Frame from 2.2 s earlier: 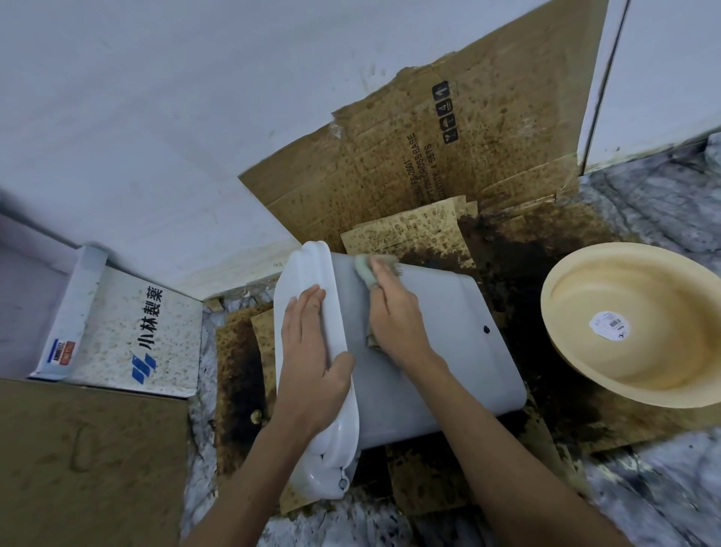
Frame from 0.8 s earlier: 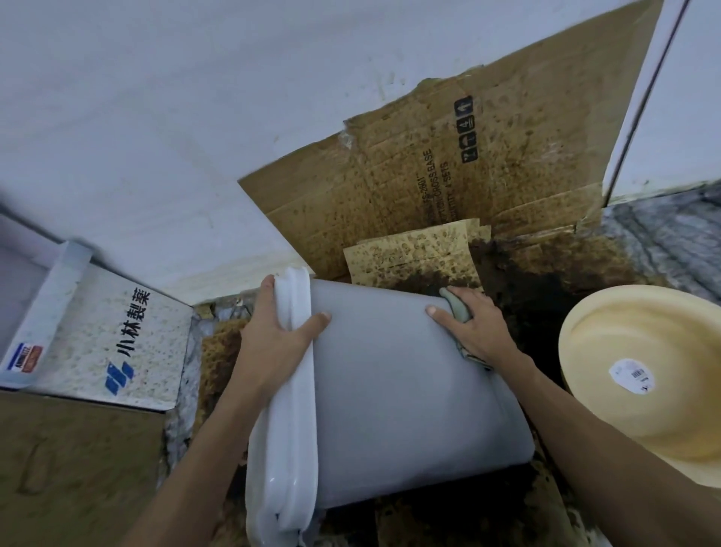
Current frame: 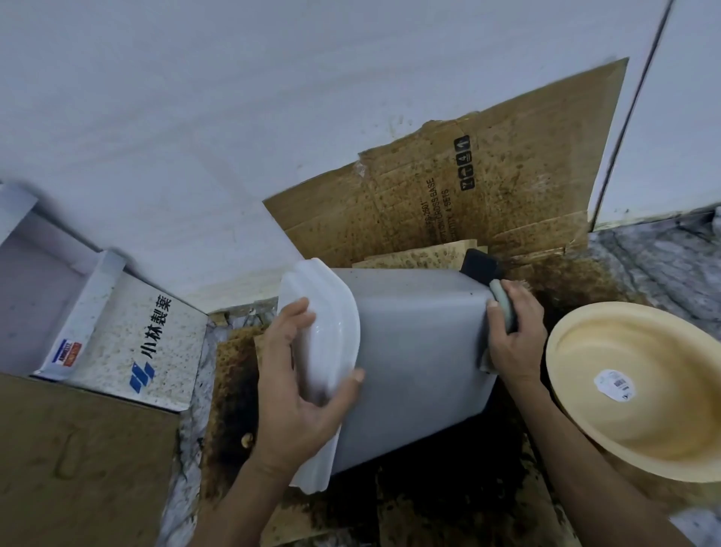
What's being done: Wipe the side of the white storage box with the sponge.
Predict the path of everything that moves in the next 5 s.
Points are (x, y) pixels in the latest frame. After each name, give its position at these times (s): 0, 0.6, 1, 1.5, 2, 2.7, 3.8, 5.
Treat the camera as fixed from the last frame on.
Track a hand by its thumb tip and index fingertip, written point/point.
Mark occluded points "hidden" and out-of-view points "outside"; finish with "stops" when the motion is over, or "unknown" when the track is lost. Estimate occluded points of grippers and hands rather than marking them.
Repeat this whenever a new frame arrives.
white lidded storage box: (389, 361) (387, 373) (382, 395) (374, 389) (383, 388) (382, 388) (394, 383) (410, 396)
gray-green sponge cloth: (499, 310) (462, 327) (382, 363) (368, 348) (337, 363) (385, 355) (369, 333) (419, 374)
left hand: (354, 365)/(314, 313) (341, 347)/(291, 297) (336, 376)/(295, 322) (326, 371)/(284, 305) (300, 380)/(290, 309) (295, 389)/(287, 319) (316, 375)/(305, 306) (391, 417)/(296, 412)
right hand: (495, 304)/(501, 284) (462, 327)/(455, 305) (344, 310)/(333, 299) (364, 351)/(359, 321) (346, 371)/(325, 339) (390, 366)/(376, 332) (360, 282)/(360, 303) (350, 309)/(336, 309)

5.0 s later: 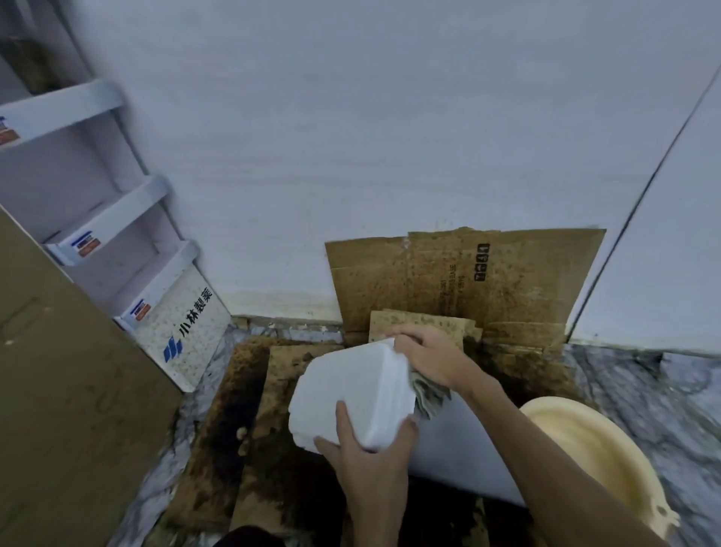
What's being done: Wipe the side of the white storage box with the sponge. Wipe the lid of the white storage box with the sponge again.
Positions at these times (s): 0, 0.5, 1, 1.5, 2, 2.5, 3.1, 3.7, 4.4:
white lidded storage box: (406, 420) (420, 363) (428, 373) (429, 376) (426, 374) (427, 368) stops
gray-green sponge cloth: (428, 392) (472, 423) (477, 445) (487, 457) (504, 512) (443, 492) (436, 404) (429, 385) (408, 374)
left hand: (407, 411)/(336, 396) (431, 427)/(407, 342) (428, 435)/(418, 358) (430, 447)/(421, 370) (465, 448)/(459, 404) (418, 443)/(417, 441) (383, 383)/(391, 382) (402, 391)/(391, 356) (433, 434)/(386, 355)
right hand: (394, 336)/(381, 335) (482, 377)/(483, 351) (484, 411)/(492, 385) (497, 429)/(498, 398) (497, 468)/(483, 440) (443, 514)/(431, 461) (486, 399)/(482, 379) (471, 380)/(468, 361) (413, 387)/(400, 360)

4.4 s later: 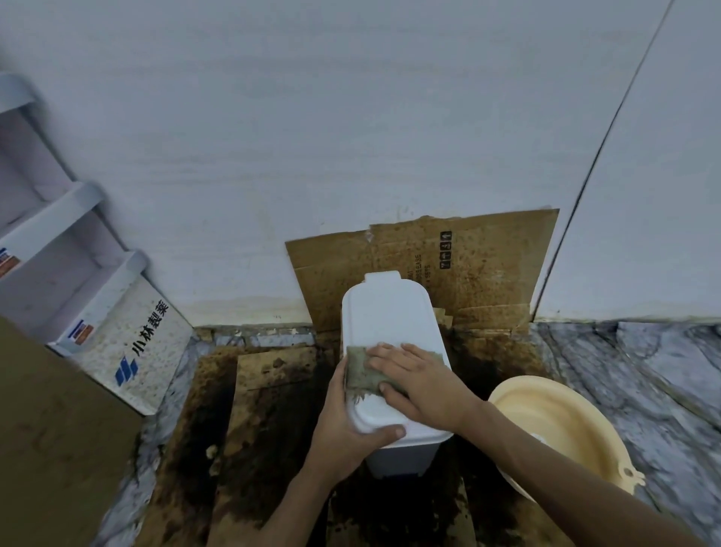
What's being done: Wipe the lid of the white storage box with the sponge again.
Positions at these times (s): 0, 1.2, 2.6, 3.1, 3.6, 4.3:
gray-green sponge cloth: (377, 371) (423, 330) (494, 529) (553, 493) (538, 492) (542, 494)
left hand: (406, 431)/(353, 354) (406, 427)/(350, 358) (460, 484)/(461, 458) (516, 481)/(529, 453) (508, 483)/(518, 464) (510, 483)/(511, 458)
right hand: (382, 384)/(368, 358) (433, 347)/(440, 326) outside/(509, 492) (597, 519)/(584, 490) (577, 521)/(576, 496) (574, 517)/(581, 503)

